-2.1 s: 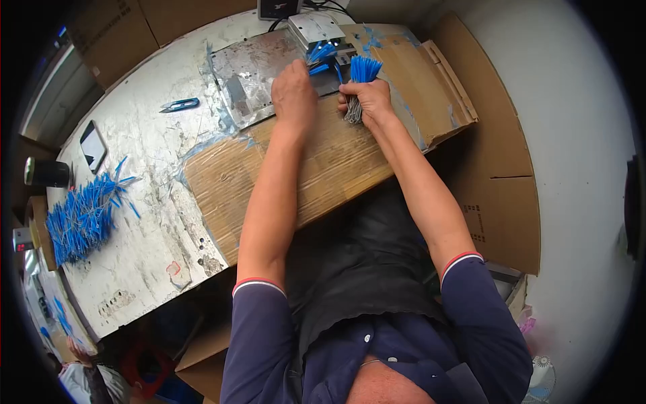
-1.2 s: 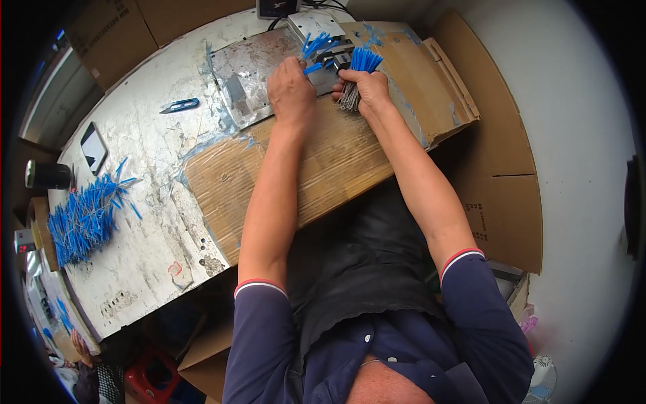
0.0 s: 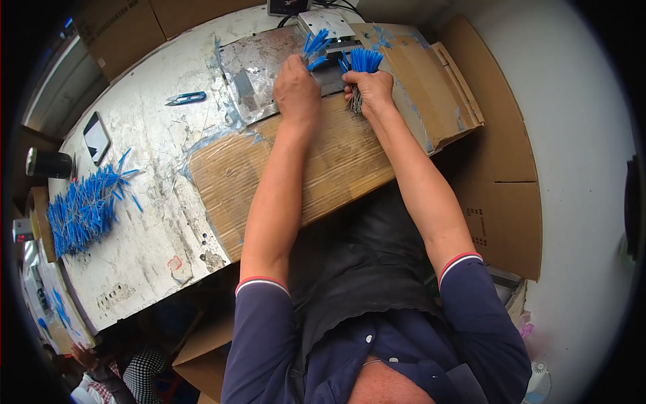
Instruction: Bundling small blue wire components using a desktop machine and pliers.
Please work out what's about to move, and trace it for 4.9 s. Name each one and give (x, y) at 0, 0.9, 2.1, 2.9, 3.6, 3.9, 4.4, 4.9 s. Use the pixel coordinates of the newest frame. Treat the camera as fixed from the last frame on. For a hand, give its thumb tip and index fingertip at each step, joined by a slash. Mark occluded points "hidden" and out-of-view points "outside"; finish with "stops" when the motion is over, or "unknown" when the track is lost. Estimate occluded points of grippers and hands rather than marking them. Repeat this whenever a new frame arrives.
thick bundle of blue-tipped wires: (361, 79) (369, 85) (363, 79) (356, 82) (377, 73) (374, 70) (382, 76) (375, 83)
loose bunch of blue-tipped wires: (311, 54) (324, 58) (307, 50) (329, 62) (324, 52) (330, 63) (326, 61) (302, 60)
left hand: (304, 66)/(302, 62) (312, 69)/(312, 66) (298, 63)/(297, 60) (322, 74)/(315, 67) (323, 66)/(330, 64) (332, 77)/(338, 77) (330, 76)/(334, 74) (320, 70)/(322, 70)
right hand: (344, 75)/(350, 78) (353, 80)/(359, 80) (345, 78)/(350, 81) (339, 74)/(341, 75) (367, 61)/(367, 63) (359, 63)/(360, 66) (371, 68)/(367, 68) (359, 79)/(362, 77)

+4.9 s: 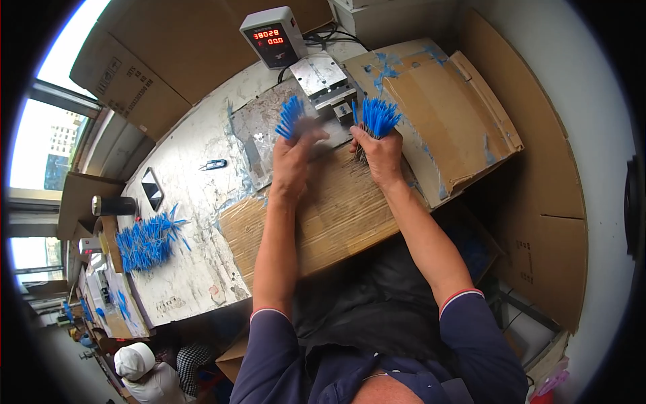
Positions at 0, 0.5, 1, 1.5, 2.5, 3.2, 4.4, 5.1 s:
thick bundle of blue-tipped wires: (372, 128) (365, 128) (358, 128) (362, 120) (366, 127) (373, 132) (363, 123) (370, 126)
loose bunch of blue-tipped wires: (291, 124) (276, 140) (265, 140) (270, 125) (309, 118) (326, 119) (299, 116) (328, 120)
left hand: (310, 130)/(314, 127) (296, 139)/(300, 137) (282, 139)/(284, 134) (277, 127)/(279, 122) (300, 129)/(299, 119) (315, 134)/(317, 121) (297, 129)/(294, 119) (316, 131)/(316, 126)
right hand: (354, 129)/(358, 125) (347, 130)/(348, 130) (340, 136)/(345, 135) (346, 130)/(351, 131) (350, 125)/(353, 124) (353, 133)/(359, 130) (348, 125)/(353, 124) (351, 130)/(358, 127)

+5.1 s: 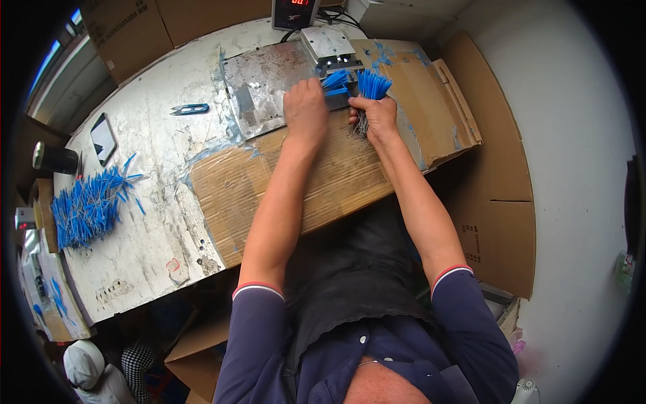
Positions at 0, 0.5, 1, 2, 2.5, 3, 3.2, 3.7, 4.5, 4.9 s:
thick bundle of blue-tipped wires: (368, 99) (362, 92) (362, 97) (360, 96) (363, 101) (363, 102) (366, 101) (352, 102) (363, 101) (362, 99)
loose bunch of blue-tipped wires: (329, 86) (309, 75) (318, 80) (311, 76) (319, 80) (324, 83) (321, 81) (316, 76) (301, 74) (305, 74)
left hand: (314, 94)/(316, 89) (300, 88)/(298, 79) (308, 90)/(306, 81) (300, 88)/(298, 80) (309, 91)/(307, 84) (312, 93)/(311, 84) (308, 91)/(308, 83) (312, 86)/(308, 75) (305, 79)/(302, 79) (301, 84)/(297, 77)
right hand: (350, 99)/(357, 98) (344, 92)/(349, 92) (349, 91)/(351, 92) (346, 95)/(347, 98) (350, 94)/(353, 96) (349, 97)/(353, 97) (351, 96)/(354, 96) (339, 101)/(340, 98) (349, 99)/(352, 100) (348, 97)/(352, 98)

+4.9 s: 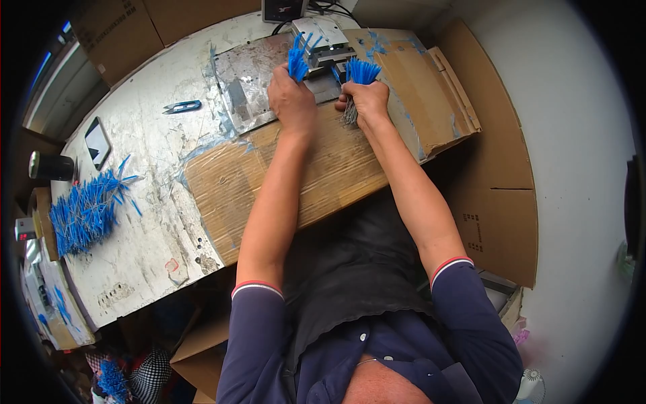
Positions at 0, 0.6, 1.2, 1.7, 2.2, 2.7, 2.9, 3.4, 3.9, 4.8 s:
loose bunch of blue-tipped wires: (298, 65) (317, 69) (308, 69) (312, 69) (317, 72) (304, 65) (302, 65) (315, 69) (322, 74) (316, 70)
left hand: (294, 75)/(290, 69) (305, 80)/(304, 73) (298, 81)/(297, 74) (301, 80)/(300, 71) (306, 81)/(304, 74) (295, 80)/(293, 74) (291, 79)/(290, 72) (302, 80)/(301, 72) stops

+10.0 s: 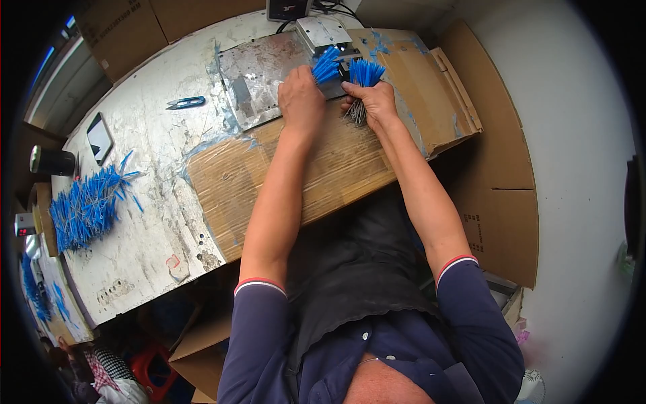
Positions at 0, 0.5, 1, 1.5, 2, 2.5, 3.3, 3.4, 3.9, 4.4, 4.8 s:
loose bunch of blue-tipped wires: (323, 68) (329, 64) (305, 60) (310, 60) (324, 65) (307, 62) (320, 64) (321, 65) (316, 63) (303, 59) (296, 59)
left hand: (309, 79)/(309, 70) (319, 78)/(318, 67) (303, 72)/(301, 69) (306, 76)/(303, 67) (311, 81)/(310, 74) (299, 80)/(299, 76) (310, 79)/(307, 72) (310, 80)/(308, 72) (310, 78)/(310, 72) (309, 66)/(305, 67) (302, 65)/(298, 66)
right hand: (343, 84)/(351, 84) (332, 92)/(337, 85) (345, 82)/(353, 82) (346, 78)/(352, 79) (348, 88)/(356, 88) (343, 87)/(350, 87) (350, 83)/(351, 81) (350, 83)/(351, 82) (341, 90)/(344, 86) (347, 82)/(347, 83) (345, 84)/(350, 83)

